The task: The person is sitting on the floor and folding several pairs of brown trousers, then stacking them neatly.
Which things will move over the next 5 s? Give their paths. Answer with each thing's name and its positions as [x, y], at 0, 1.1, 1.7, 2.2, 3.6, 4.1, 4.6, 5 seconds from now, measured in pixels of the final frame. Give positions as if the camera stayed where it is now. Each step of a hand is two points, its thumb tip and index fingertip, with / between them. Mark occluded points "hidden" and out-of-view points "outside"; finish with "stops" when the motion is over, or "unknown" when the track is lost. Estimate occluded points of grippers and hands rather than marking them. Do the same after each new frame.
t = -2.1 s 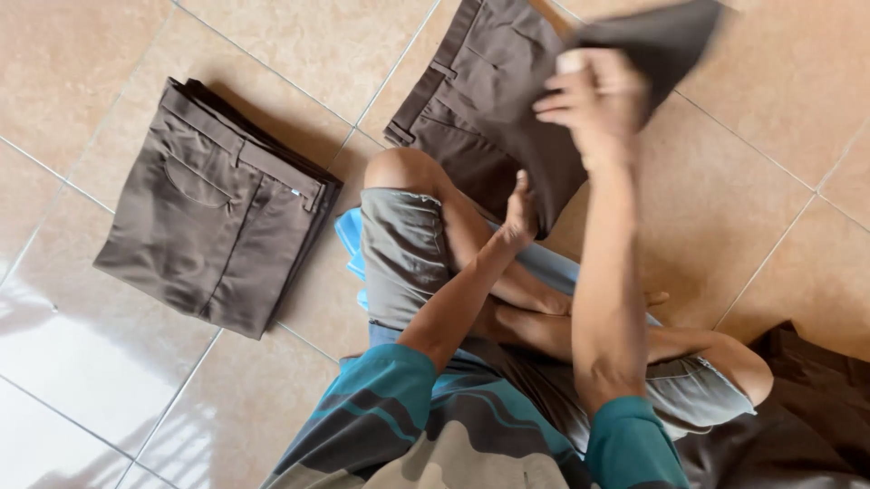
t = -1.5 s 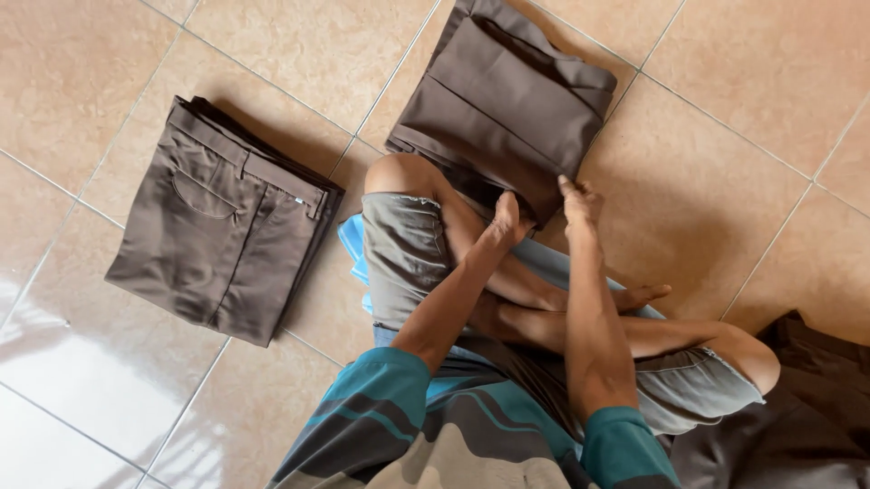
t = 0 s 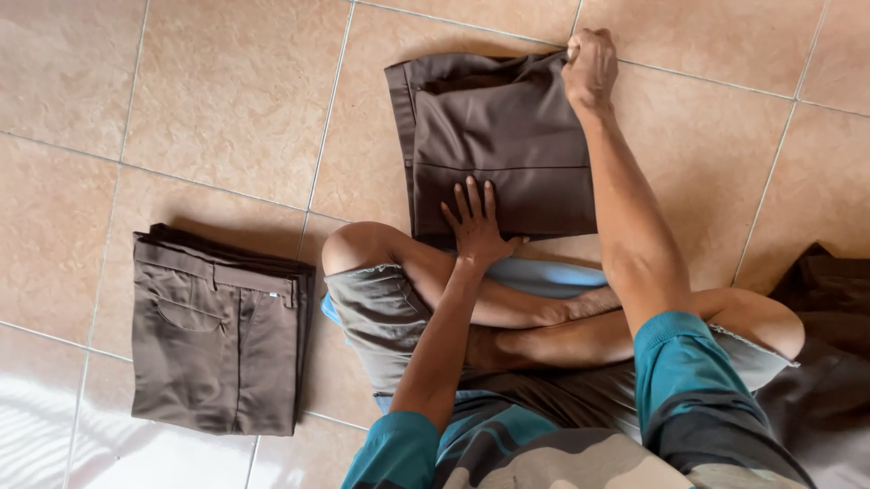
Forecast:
brown trousers: [500, 143] [510, 142] [541, 151] [542, 152] [545, 148] stops
left hand: [526, 240]/[487, 184] [462, 192]/[435, 182] [456, 146]/[443, 138] [459, 147]/[454, 146] [483, 170]/[478, 171] [473, 143]/[469, 139] [456, 146]/[446, 132] [455, 144]/[445, 134]
right hand: [582, 53]/[571, 45] [616, 164]/[639, 153] [526, 202]/[561, 180] stops

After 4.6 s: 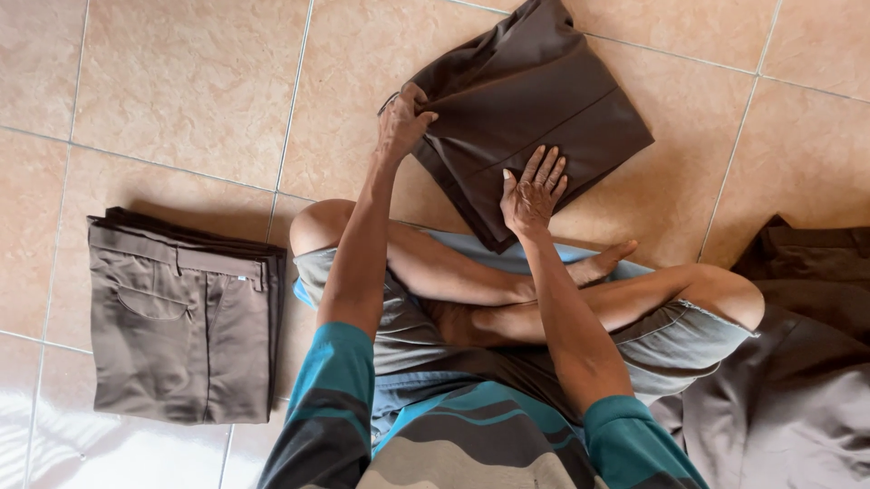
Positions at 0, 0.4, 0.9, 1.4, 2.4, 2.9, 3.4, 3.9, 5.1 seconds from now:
brown trousers: [523, 115] [523, 115] [520, 120] [518, 116] [520, 118] [519, 124] [515, 113] [490, 105] [516, 121]
left hand: [436, 117]/[426, 103] [434, 115]/[425, 105] [463, 170]/[446, 125] [435, 114]/[434, 96] [446, 154]/[414, 164] [448, 166]/[443, 171] [418, 163]/[436, 170] [352, 170]/[382, 160] [442, 174]/[427, 179]
right hand: [506, 173]/[541, 149] [505, 174]/[541, 149] [480, 202]/[506, 169] [475, 203]/[508, 166] [478, 233]/[482, 216] [466, 194]/[473, 169] [460, 160]/[465, 144] [620, 85]/[632, 69] [528, 206]/[533, 218]

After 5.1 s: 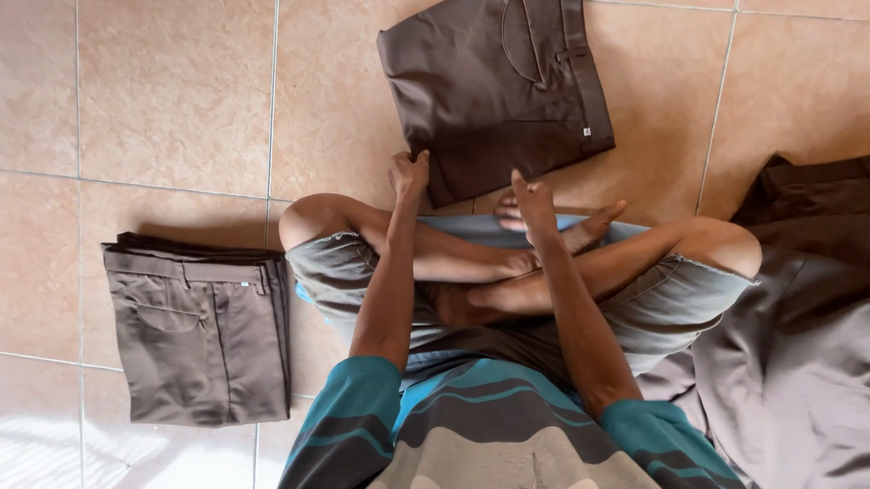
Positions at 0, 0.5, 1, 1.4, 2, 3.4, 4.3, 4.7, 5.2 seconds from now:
brown trousers: [495, 92] [541, 76] [542, 85] [541, 85] [540, 79] [460, 76] [449, 95] [449, 98] [492, 105]
left hand: [427, 156]/[414, 163] [528, 182]/[531, 183] [448, 149]/[445, 152] [441, 146]/[441, 153] [445, 153]/[439, 161] [397, 142]/[389, 143] [475, 173]/[441, 148] [477, 172]/[441, 147] [398, 138]/[382, 137]
right hand: [512, 173]/[522, 186] [633, 91]/[645, 84] [617, 170]/[628, 165] [620, 174]/[622, 169] [617, 174]/[623, 174] [568, 95]/[581, 95] [545, 107]/[561, 75] [476, 175]/[495, 184] [573, 143]/[585, 138]

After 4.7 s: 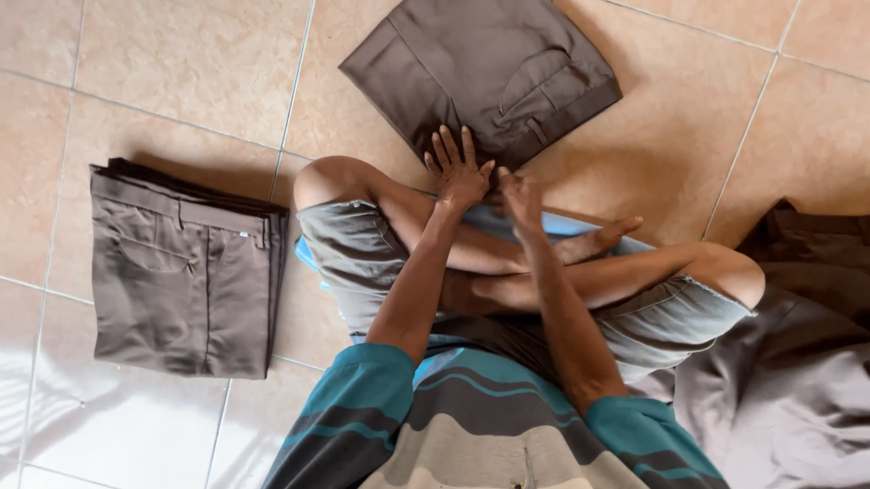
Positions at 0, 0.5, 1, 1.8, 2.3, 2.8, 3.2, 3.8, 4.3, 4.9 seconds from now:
brown trousers: [483, 76] [522, 93] [523, 101] [532, 99] [533, 95] [534, 94] [551, 92] stops
left hand: [495, 158]/[464, 126] [423, 107]/[407, 104] [435, 114]/[419, 81] [461, 122]/[450, 84] [463, 120]/[447, 82] [432, 112]/[418, 106] [462, 119]/[453, 81] [468, 128]/[461, 92] [466, 118]/[455, 74] [467, 112]/[465, 67]
right hand: [497, 160]/[512, 173] [593, 146]/[605, 144] [597, 146]/[606, 147] [568, 148]/[604, 121] [568, 146]/[605, 120] [604, 145]/[617, 149] [606, 139]/[648, 125] [581, 144]/[621, 119] [603, 129]/[650, 111] [600, 131]/[638, 108]

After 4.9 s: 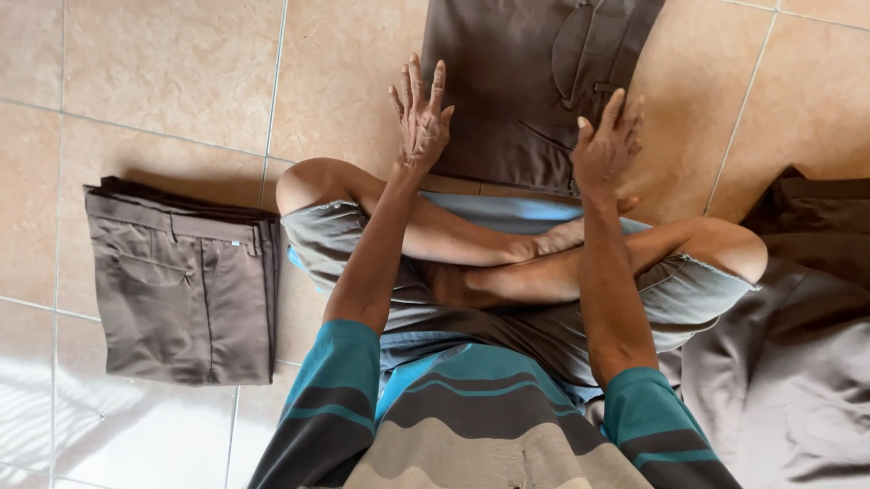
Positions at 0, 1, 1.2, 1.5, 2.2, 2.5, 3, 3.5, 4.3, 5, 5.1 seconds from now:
brown trousers: [530, 84] [549, 82] [547, 80] [527, 81] [530, 84] [530, 86] [529, 86] [506, 76] [65, 289] [173, 305] [163, 302]
left hand: [449, 108]/[440, 63] [480, 96]/[471, 76] [472, 96]/[460, 78] [435, 103]/[414, 99] [443, 100]/[409, 93] [441, 83]/[408, 84] [444, 95]/[415, 93] [420, 80]/[408, 77] [18, 382]/[25, 381] [197, 369]/[203, 370] [193, 368]/[196, 370]
right hand: [584, 118]/[623, 91] [584, 123]/[614, 106] [584, 121]/[616, 106] [599, 122]/[624, 118] [608, 114]/[633, 119] [608, 110]/[625, 122] [600, 113]/[621, 120] [596, 74]/[607, 72] [118, 169]/[123, 149] [218, 238]/[195, 212] [215, 232]/[186, 212]

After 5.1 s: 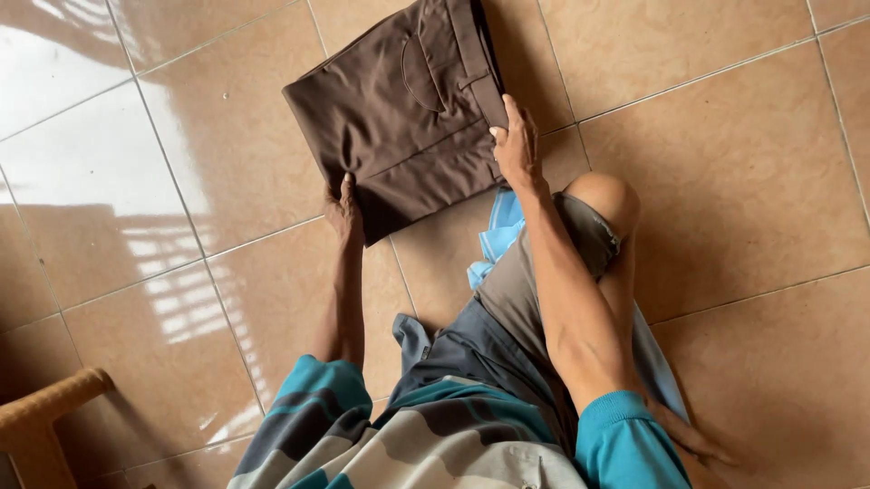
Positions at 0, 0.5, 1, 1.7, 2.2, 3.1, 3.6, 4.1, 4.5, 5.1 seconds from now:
brown trousers: [401, 115] [429, 133] stops
brown trousers: hidden hidden hidden outside outside outside outside [795, 347] [775, 336] [790, 284]
left hand: [348, 172]/[338, 171] [371, 154]/[320, 160] [684, 201]/[656, 126] outside outside outside outside [721, 250]/[702, 216] [667, 341]/[728, 301] [711, 229]/[738, 184]
right hand: [494, 127]/[504, 94] [519, 120]/[550, 85] [792, 309]/[869, 322] outside outside outside outside [758, 432]/[806, 436] [730, 405]/[787, 413] [664, 306]/[674, 294]

